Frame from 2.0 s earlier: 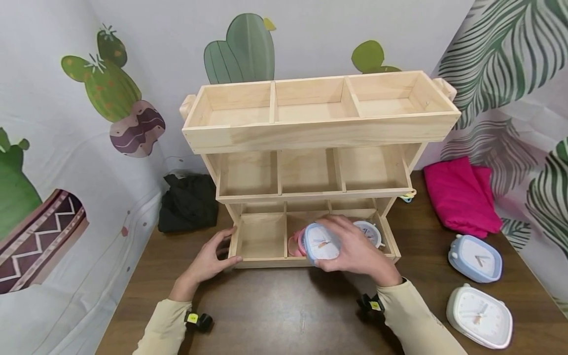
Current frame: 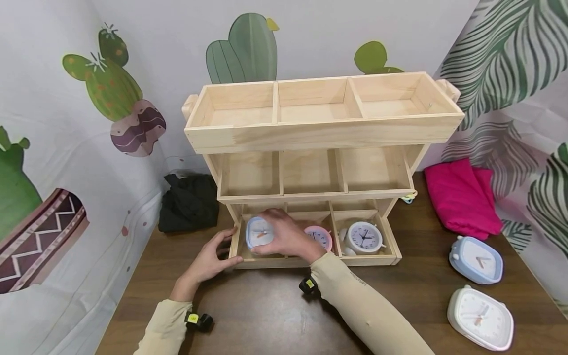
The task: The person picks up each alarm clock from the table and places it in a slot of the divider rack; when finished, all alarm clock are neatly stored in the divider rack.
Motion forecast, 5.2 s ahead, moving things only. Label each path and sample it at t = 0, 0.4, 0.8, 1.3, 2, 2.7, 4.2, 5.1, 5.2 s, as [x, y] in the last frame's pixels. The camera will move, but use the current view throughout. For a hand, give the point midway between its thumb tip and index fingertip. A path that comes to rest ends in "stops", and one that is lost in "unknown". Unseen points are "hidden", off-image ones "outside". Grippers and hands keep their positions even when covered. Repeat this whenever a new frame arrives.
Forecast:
right hand: [254, 234] [252, 234] [251, 236] [252, 238] [252, 240] [252, 240] [298, 241] [352, 245] [359, 246]

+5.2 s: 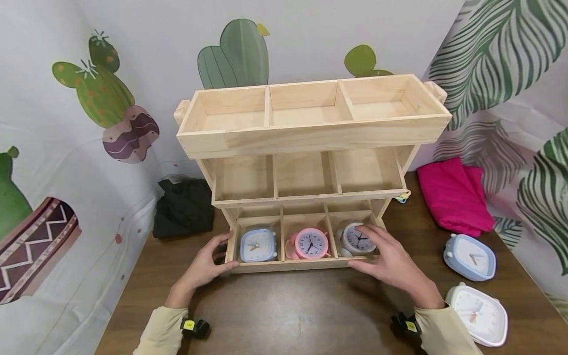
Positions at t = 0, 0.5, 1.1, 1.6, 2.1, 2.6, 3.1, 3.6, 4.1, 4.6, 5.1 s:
white square alarm clock: [477, 314] [477, 314] [477, 314] [477, 314] [477, 314] [477, 314] [474, 314] [472, 313] [467, 311] [461, 304] [450, 291]
right hand: [354, 247] [384, 255] [417, 262] [440, 269] [454, 281] [460, 292] [463, 296] [463, 300] [458, 300] [450, 294] [439, 282]

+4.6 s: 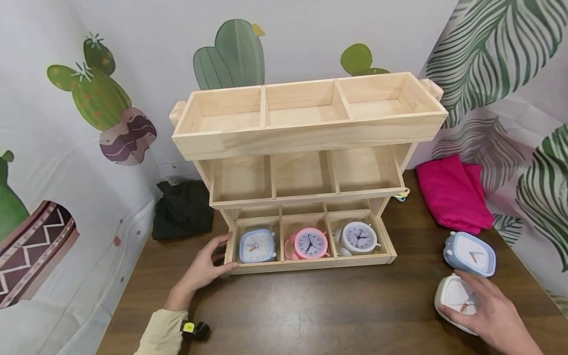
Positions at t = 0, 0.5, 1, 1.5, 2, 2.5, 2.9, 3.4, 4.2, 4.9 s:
white square alarm clock: [461, 303] [449, 289] [441, 276] [432, 264] [425, 251] [425, 243] [424, 233] [410, 217] [384, 188] [366, 168]
right hand: [450, 292] [439, 281] [430, 270] [423, 259] [413, 247] [416, 239] [415, 230] [400, 212] [375, 185] [357, 163]

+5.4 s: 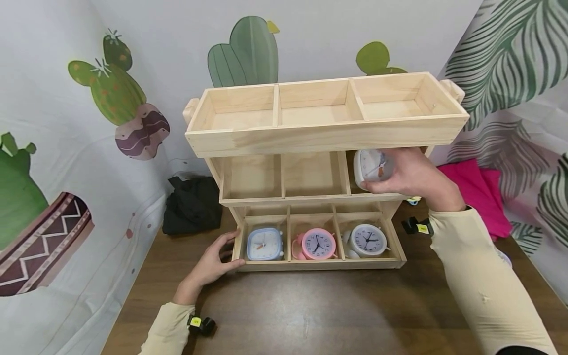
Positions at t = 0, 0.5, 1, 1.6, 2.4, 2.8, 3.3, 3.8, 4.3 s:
right hand: [364, 162] [361, 168] [359, 169] [356, 168] [358, 168] [366, 171] [380, 179] [407, 203] [433, 218]

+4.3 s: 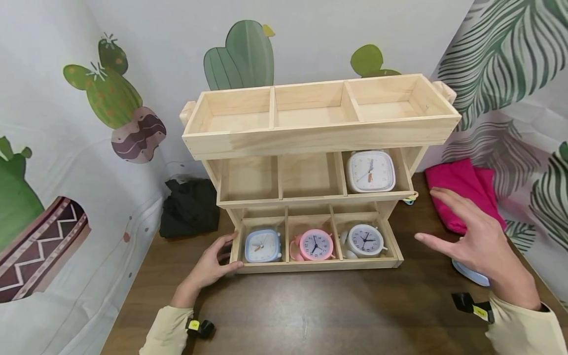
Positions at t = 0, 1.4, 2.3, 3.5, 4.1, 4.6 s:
large blue square alarm clock: [473, 269] [473, 269] [473, 269] [477, 258] stops
right hand: [428, 217] [468, 236] [479, 244] [481, 247] [476, 250] [477, 251]

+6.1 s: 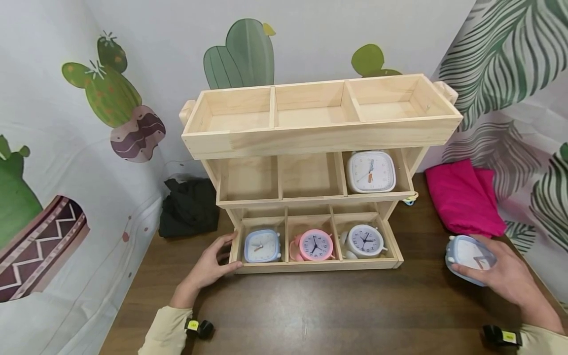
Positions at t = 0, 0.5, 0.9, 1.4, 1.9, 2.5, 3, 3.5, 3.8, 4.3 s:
large blue square alarm clock: [471, 259] [462, 253] [454, 249] [445, 248] [436, 246] [431, 242] [419, 232] [399, 221] [385, 212] [362, 201]
right hand: [466, 251] [457, 247] [447, 245] [437, 246] [428, 244] [422, 240] [411, 230] [390, 221] [375, 211] [353, 201]

